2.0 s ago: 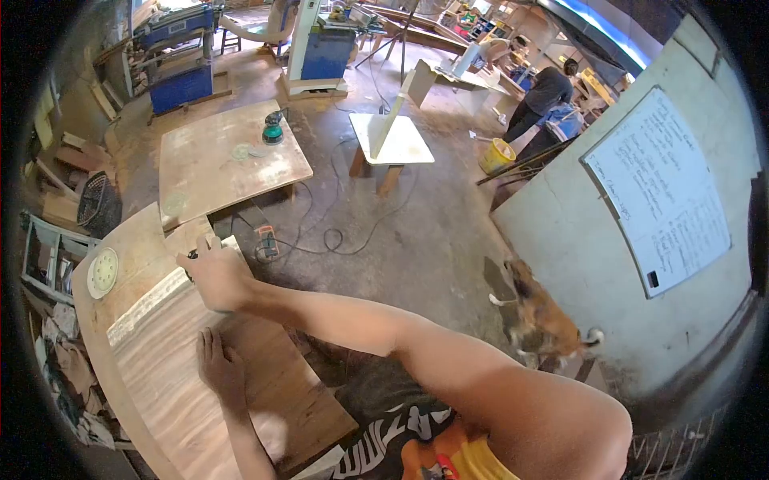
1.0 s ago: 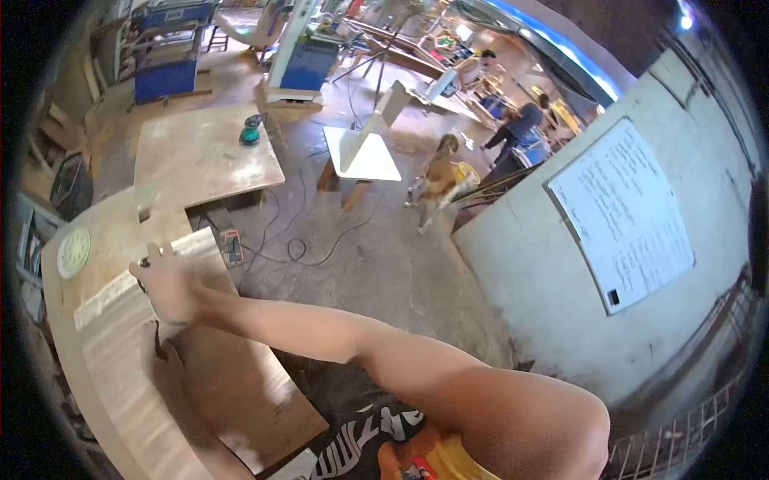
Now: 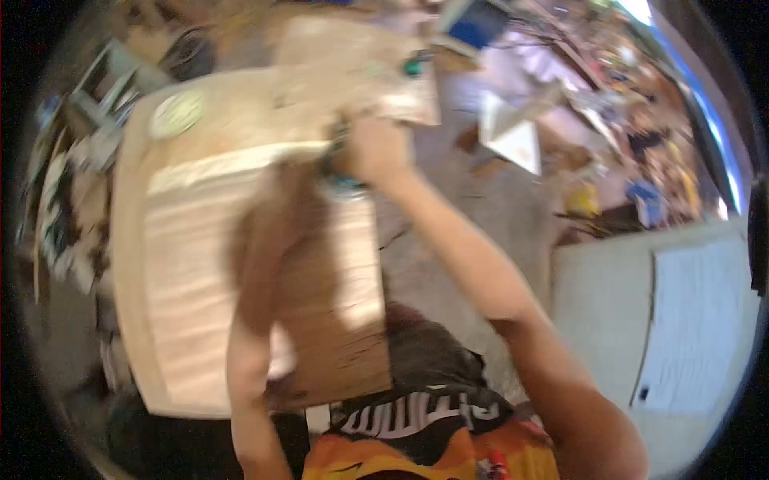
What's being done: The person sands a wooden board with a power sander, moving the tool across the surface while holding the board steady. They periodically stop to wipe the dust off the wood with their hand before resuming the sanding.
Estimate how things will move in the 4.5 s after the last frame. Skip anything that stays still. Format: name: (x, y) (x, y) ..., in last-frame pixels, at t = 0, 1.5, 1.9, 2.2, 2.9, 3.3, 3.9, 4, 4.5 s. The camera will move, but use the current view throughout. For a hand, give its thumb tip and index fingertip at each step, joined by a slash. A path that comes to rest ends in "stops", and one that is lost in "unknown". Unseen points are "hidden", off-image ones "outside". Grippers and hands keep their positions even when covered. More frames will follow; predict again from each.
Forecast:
teal and black orbital sander: (345, 161) (342, 131) (312, 136) (288, 146) (251, 153) (240, 167) (213, 168) (208, 168) (181, 176)
left hand: (309, 204)/(294, 172) (315, 215)/(311, 186) (286, 210)/(276, 182) (277, 215)/(268, 188) (249, 218)/(235, 191) (232, 221)/(216, 193) (212, 231)/(177, 213) (208, 232)/(177, 213) (173, 219)/(146, 222)
right hand: (344, 149)/(350, 125) (343, 111)/(346, 95) (311, 126)/(313, 94) (289, 134)/(289, 98) (251, 144)/(249, 111) (231, 153)/(231, 118) (199, 152)/(199, 121) (195, 152)/(195, 122) (167, 165)/(164, 130)

